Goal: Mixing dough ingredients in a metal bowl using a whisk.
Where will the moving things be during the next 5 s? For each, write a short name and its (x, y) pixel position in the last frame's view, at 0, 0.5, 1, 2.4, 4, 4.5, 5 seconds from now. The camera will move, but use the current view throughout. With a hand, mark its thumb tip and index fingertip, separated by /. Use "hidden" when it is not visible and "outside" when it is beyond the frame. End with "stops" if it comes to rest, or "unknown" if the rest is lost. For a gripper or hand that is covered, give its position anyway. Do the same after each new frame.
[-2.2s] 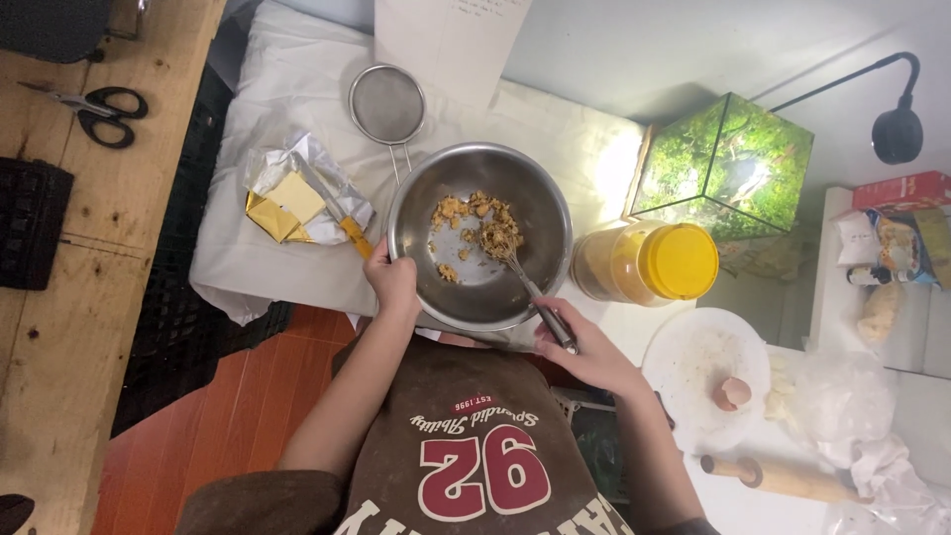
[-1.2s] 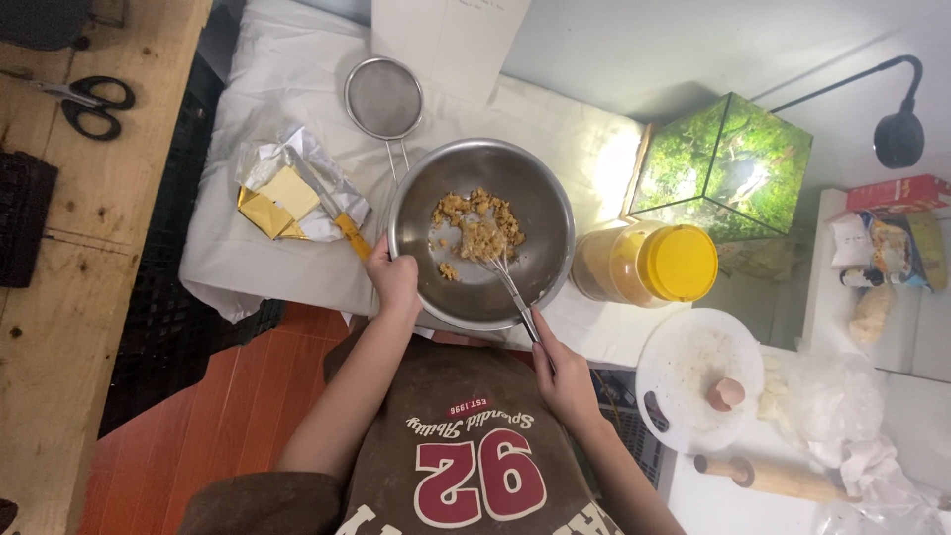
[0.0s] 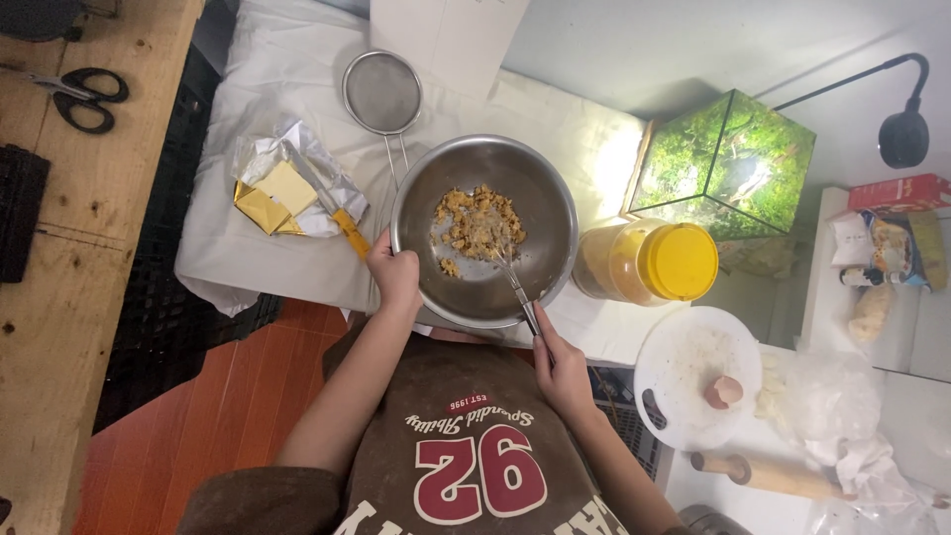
stainless steel mixing bowl: (484, 232) (486, 233) (486, 236) (497, 234) (508, 235) (508, 235) (500, 237)
metal whisk: (513, 276) (497, 274) (531, 248) (533, 259) stops
steel electric kettle with black handle: hidden hidden hidden outside hidden hidden (757, 143)
left hand: (411, 257)/(416, 222) (413, 256)/(413, 217) (412, 254)/(410, 215) (409, 257)/(407, 211) (425, 252)/(427, 225) (424, 236)/(411, 207) (177, 133)/(170, 114)
right hand: (535, 341)/(537, 301) (516, 315)/(509, 278) (547, 284)/(543, 252) outside unknown

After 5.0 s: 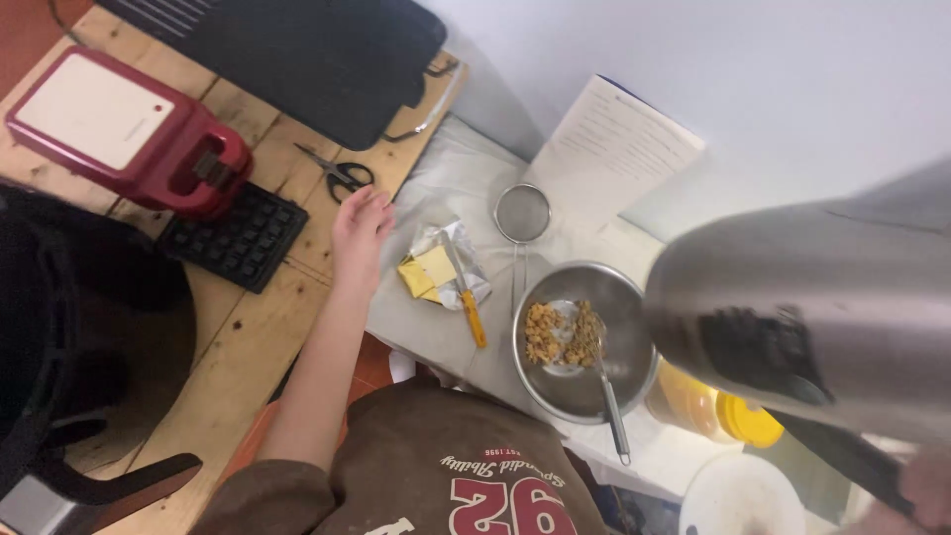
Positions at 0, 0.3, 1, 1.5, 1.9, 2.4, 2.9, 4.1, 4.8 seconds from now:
steel electric kettle with black handle: (810, 320) (629, 192) (413, 184) (386, 187) (377, 180) (366, 173) (353, 166) (353, 159) (347, 159)
left hand: (380, 205)/(375, 191) (415, 245)/(414, 221) (420, 300)/(353, 222) (410, 289)/(344, 219) (396, 285)/(337, 218) (391, 278)/(332, 221) (377, 273)/(325, 221) (374, 266)/(330, 223) (363, 265)/(326, 222)
right hand: (940, 513)/(877, 488) (796, 295)/(746, 269) (508, 175)/(506, 205) (448, 136)/(455, 170) (432, 98)/(437, 133) (409, 52)/(419, 96) (399, 19)/(410, 71) outside/(404, 36) outside/(399, 44)

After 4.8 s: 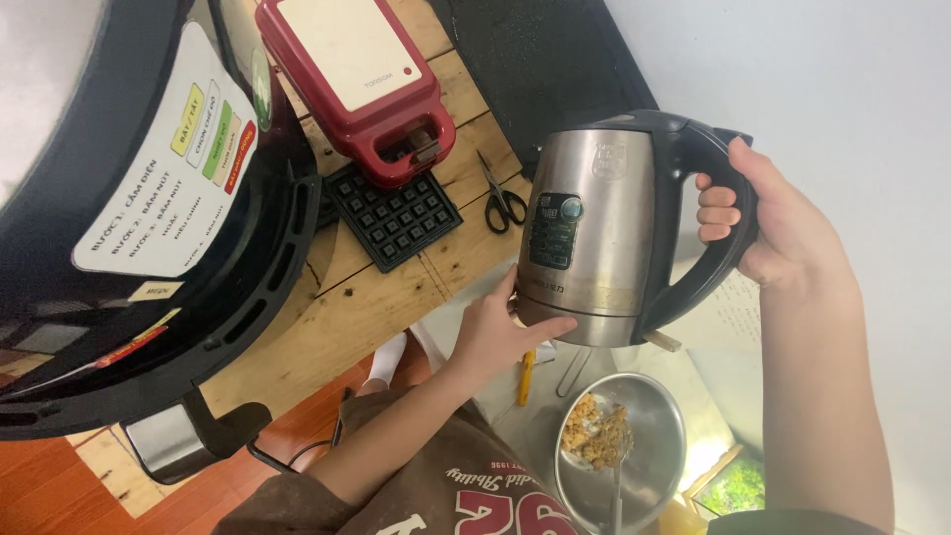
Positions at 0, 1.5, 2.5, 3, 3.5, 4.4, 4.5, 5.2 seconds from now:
stainless steel mixing bowl: (621, 452) (621, 452) (621, 452) (621, 452) (621, 452) (621, 452) (621, 452) (607, 469)
steel electric kettle with black handle: (603, 235) (596, 228) (590, 239) (615, 270) (822, 416) (820, 506) (809, 503) (768, 485)
left hand: (572, 328)/(533, 263) (563, 317)/(536, 264) (534, 291)/(520, 265) (509, 284)/(514, 262) (630, 388)/(632, 347) (537, 439)/(521, 432) (540, 445)/(528, 437) (532, 438)/(521, 441)
right hand: (738, 142)/(712, 182) (728, 131)/(713, 157) (715, 178)/(690, 208) (729, 339)/(695, 345) outside outside outside outside

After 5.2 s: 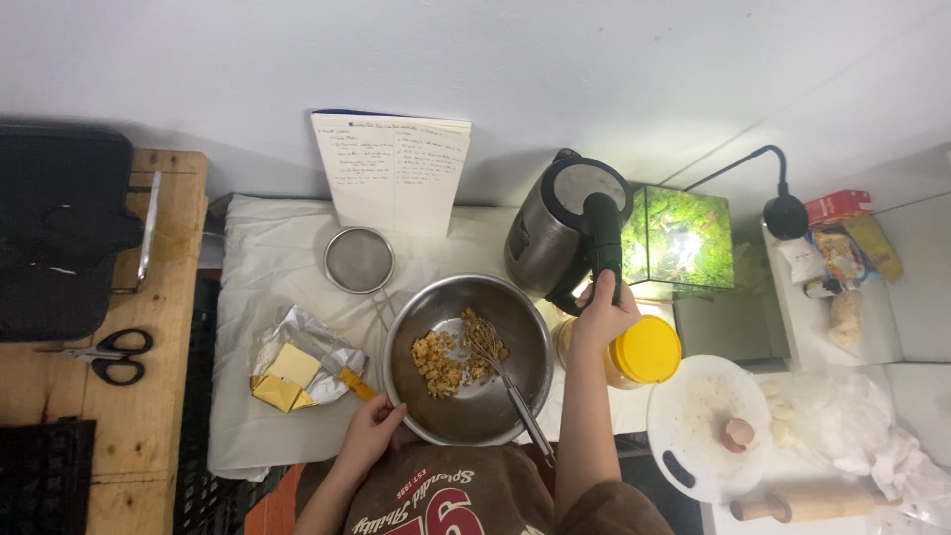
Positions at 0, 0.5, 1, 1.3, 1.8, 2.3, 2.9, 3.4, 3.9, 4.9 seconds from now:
stainless steel mixing bowl: (467, 361) (452, 358) (456, 352) (448, 351) stops
steel electric kettle with black handle: (565, 229) (555, 237) (552, 242) (551, 246) (534, 251) (540, 255) (540, 260) (529, 256) (540, 251) (545, 248)
left hand: (404, 407)/(403, 416) (385, 394)/(390, 395) (394, 383)/(396, 392) (318, 346)/(334, 347) (147, 260)/(141, 214) (146, 254)/(133, 209) (156, 255)/(145, 212) (275, 238)/(276, 222) (248, 235)/(255, 226) (238, 312)/(235, 296)
right hand: (606, 271)/(595, 282) (591, 287)/(579, 296) (579, 307)/(568, 305) (577, 305)/(585, 293) (555, 318)/(589, 295) (560, 318)/(594, 298) (561, 324)/(594, 302) (551, 328)/(582, 301) stops

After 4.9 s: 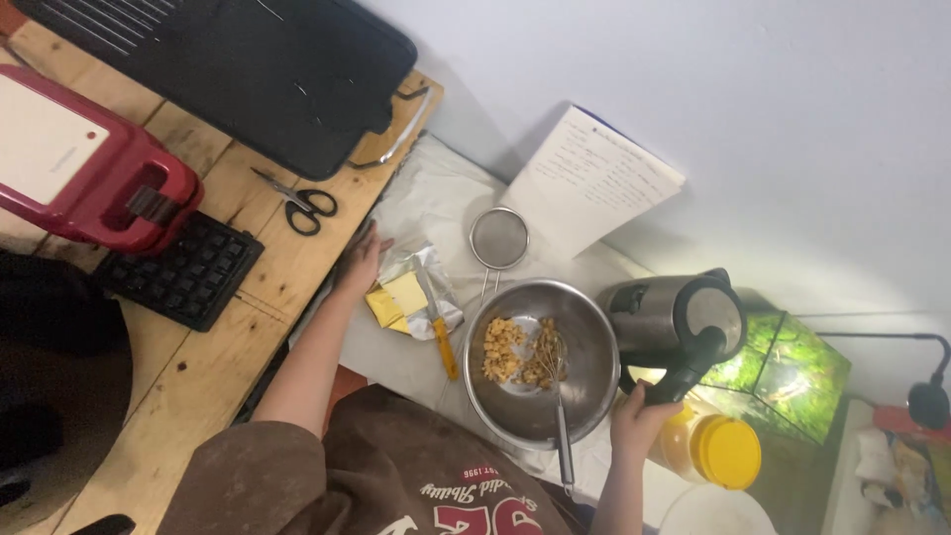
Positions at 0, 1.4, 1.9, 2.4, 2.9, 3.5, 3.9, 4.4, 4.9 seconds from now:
left hand: (381, 234)/(378, 220) (388, 159)/(399, 142) (377, 136)/(384, 112) (375, 138)/(388, 111) (378, 139)/(386, 125) (407, 179)/(410, 172) (411, 218)/(406, 203) (426, 224)/(416, 210) (413, 217)/(403, 200)
right hand: (642, 389)/(676, 388) (641, 384)/(671, 383) (641, 385)/(673, 383) (641, 384)/(670, 384) (641, 384)/(672, 383) (638, 410)/(696, 407) (638, 521)/(631, 485) outside outside

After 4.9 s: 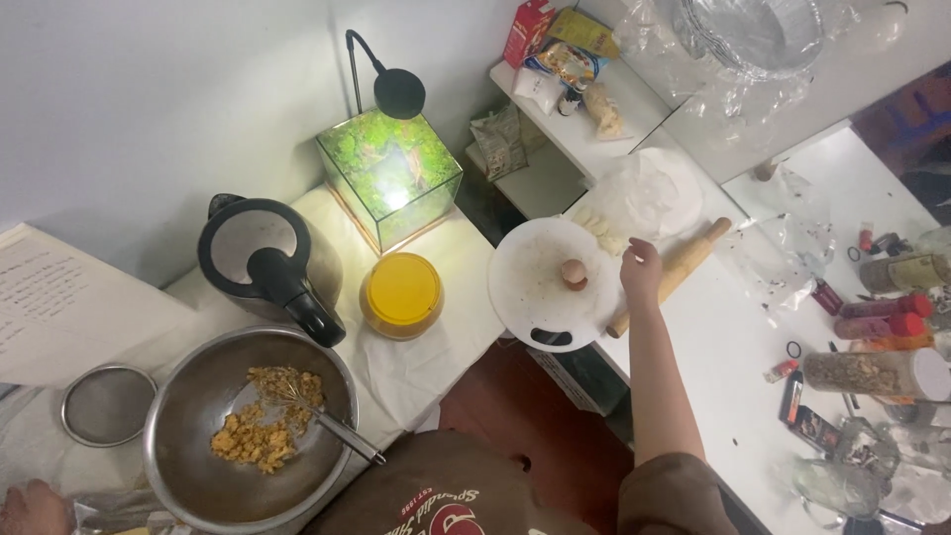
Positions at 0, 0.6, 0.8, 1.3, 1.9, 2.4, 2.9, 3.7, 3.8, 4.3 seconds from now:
white wiping cloth: hidden hidden hidden outside outside outside (7, 498) outside outside outside
left hand: (45, 476)/(18, 478) (90, 486)/(43, 483) (134, 497)/(84, 488) outside outside outside outside outside stops
right hand: (628, 252)/(634, 240) (371, 498)/(355, 506) outside (309, 528)/(308, 528) outside (92, 518)/(79, 528) outside outside outside outside

